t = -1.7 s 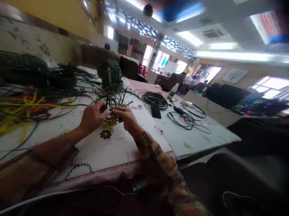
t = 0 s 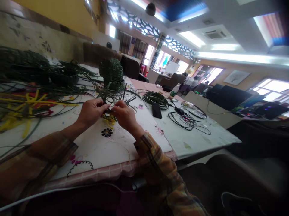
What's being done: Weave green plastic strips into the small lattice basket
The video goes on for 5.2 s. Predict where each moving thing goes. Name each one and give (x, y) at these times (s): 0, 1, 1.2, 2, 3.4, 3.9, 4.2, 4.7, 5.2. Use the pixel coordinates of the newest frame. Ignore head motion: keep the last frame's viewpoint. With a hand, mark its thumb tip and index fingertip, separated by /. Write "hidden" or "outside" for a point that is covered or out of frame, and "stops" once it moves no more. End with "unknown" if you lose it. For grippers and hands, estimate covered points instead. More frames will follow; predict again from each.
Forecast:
left hand: (111, 105)/(104, 110) (96, 97)/(96, 98) (103, 103)/(102, 97) (103, 107)/(101, 105) (105, 109)/(106, 106) (106, 109)/(107, 106) (107, 110)/(107, 107) (106, 110)/(105, 107) (102, 103)/(103, 97)
right hand: (110, 111)/(111, 113) (125, 103)/(125, 104) (125, 103)/(125, 104) (124, 107)/(125, 109) (122, 109)/(121, 110) (121, 109)/(120, 111) (120, 109)/(119, 111) (119, 109)/(118, 112) (121, 107)/(121, 109)

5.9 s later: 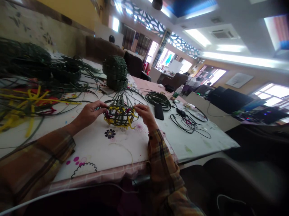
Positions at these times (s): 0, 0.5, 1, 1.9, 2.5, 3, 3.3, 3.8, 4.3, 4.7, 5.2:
small green and yellow lattice basket: (120, 114) (119, 111) (116, 111) (117, 110) (115, 112) (115, 112) (114, 113) (115, 115) (115, 116) (115, 116) (114, 113)
left hand: (108, 109)/(107, 108) (103, 101)/(104, 100) (109, 109)/(102, 102) (108, 107)/(108, 105) (114, 108)/(110, 101) (114, 109)/(112, 105) (115, 109)/(112, 104) (113, 108)/(117, 102) (117, 107)/(118, 109) (115, 109)/(119, 110) (109, 109)/(109, 103)
right hand: (133, 108)/(132, 109) (134, 106)/(133, 107) (129, 107)/(127, 108) (128, 104)/(127, 108) (122, 108)/(122, 112) (121, 108)/(121, 112) (120, 109)/(119, 113) (119, 110)/(117, 111) (119, 110)/(117, 111) (117, 112)/(116, 113) (122, 110)/(120, 110)

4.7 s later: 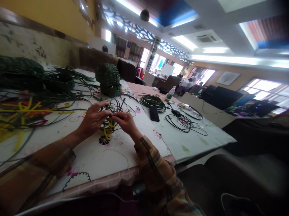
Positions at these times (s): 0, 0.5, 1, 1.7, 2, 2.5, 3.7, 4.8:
left hand: (108, 114)/(112, 115) (102, 114)/(102, 109) (102, 114)/(103, 112) (104, 115)/(105, 113) (104, 115)/(104, 113) (105, 116)/(105, 116) (100, 113)/(99, 109) (108, 117)/(107, 120)
right hand: (110, 117)/(109, 118) (115, 115)/(114, 115) (115, 115)/(114, 116) (115, 116)/(115, 117) (115, 116)/(114, 117) (115, 117)/(114, 117) (117, 116)/(115, 115) (116, 114)/(115, 116)

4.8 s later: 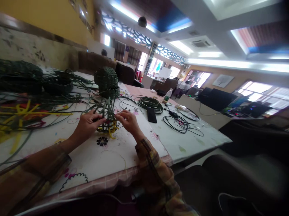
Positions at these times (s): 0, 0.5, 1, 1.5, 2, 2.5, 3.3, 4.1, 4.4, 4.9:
small green and yellow lattice basket: (106, 120) (103, 119) (103, 116) (99, 117) (100, 117) (101, 117) (97, 117) stops
left hand: (105, 119)/(104, 122) (102, 117)/(101, 119) (102, 117)/(100, 119) (97, 113)/(95, 116) (100, 116)/(97, 119) (101, 117)/(98, 121) (98, 115)/(95, 118) (100, 117)/(98, 118) (100, 116)/(98, 119) (96, 114)/(94, 116)
right hand: (114, 115)/(113, 118) (107, 112)/(111, 117) (111, 103)/(110, 107) (107, 111)/(105, 110) (110, 114)/(108, 117) (111, 105)/(108, 107) (104, 112)/(102, 113) (104, 113)/(103, 117) (103, 113)/(103, 117) (110, 110)/(107, 108)

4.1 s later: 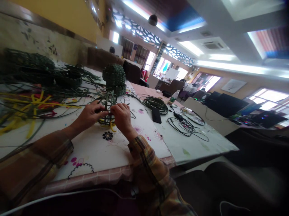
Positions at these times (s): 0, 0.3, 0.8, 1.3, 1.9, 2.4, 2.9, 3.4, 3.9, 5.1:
small green and yellow lattice basket: (107, 113) (107, 113) (106, 111) (107, 112) (107, 112) (107, 111) (105, 111) (104, 108) (98, 106) (92, 103)
long green plastic strip: hidden hidden hidden hidden hidden (121, 100) (118, 101) (115, 102) (108, 103) (128, 116)
left hand: (108, 112)/(106, 113) (108, 111)/(105, 114) (104, 108)/(102, 111) (105, 110)/(103, 112) (108, 112)/(104, 115) (108, 110)/(105, 113) (104, 108)/(103, 110) (105, 108)/(103, 110) (100, 106)/(98, 109) (92, 99)/(91, 102)
right hand: (112, 108)/(110, 112) (111, 108)/(110, 112) (118, 106)/(115, 104) (117, 109)/(116, 112) (114, 106)/(116, 112) (117, 107)/(117, 103) (110, 110)/(110, 107) (110, 110)/(110, 112) (101, 115)/(103, 112) (152, 121)/(159, 132)

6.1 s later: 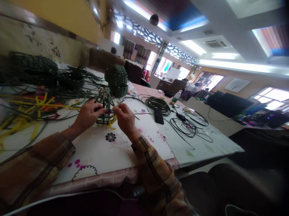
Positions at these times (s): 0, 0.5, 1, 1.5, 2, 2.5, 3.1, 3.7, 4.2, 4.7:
small green and yellow lattice basket: (105, 113) (105, 114) (107, 114) (107, 114) (106, 113) (104, 112) (105, 112) (107, 112) (111, 113) (108, 112)
long green plastic strip: (147, 115) (151, 122) (150, 124) (154, 121) (147, 128) (145, 133) (145, 132) (144, 139) (149, 143) (146, 136)
left hand: (105, 109)/(103, 113) (104, 108)/(103, 113) (107, 110)/(106, 112) (108, 111)/(106, 112) (107, 110)/(106, 113) (106, 108)/(105, 112) (110, 113)/(108, 112) (109, 113)/(108, 112) (114, 118)/(113, 117) (112, 113)/(109, 113)
right hand: (115, 110)/(112, 109) (114, 112)/(112, 112) (117, 112)/(113, 115) (116, 110)/(114, 114) (112, 115)/(110, 118) (110, 114)/(110, 119) (109, 116)/(108, 120) (117, 107)/(118, 114) (123, 106)/(123, 112) (113, 113)/(116, 113)

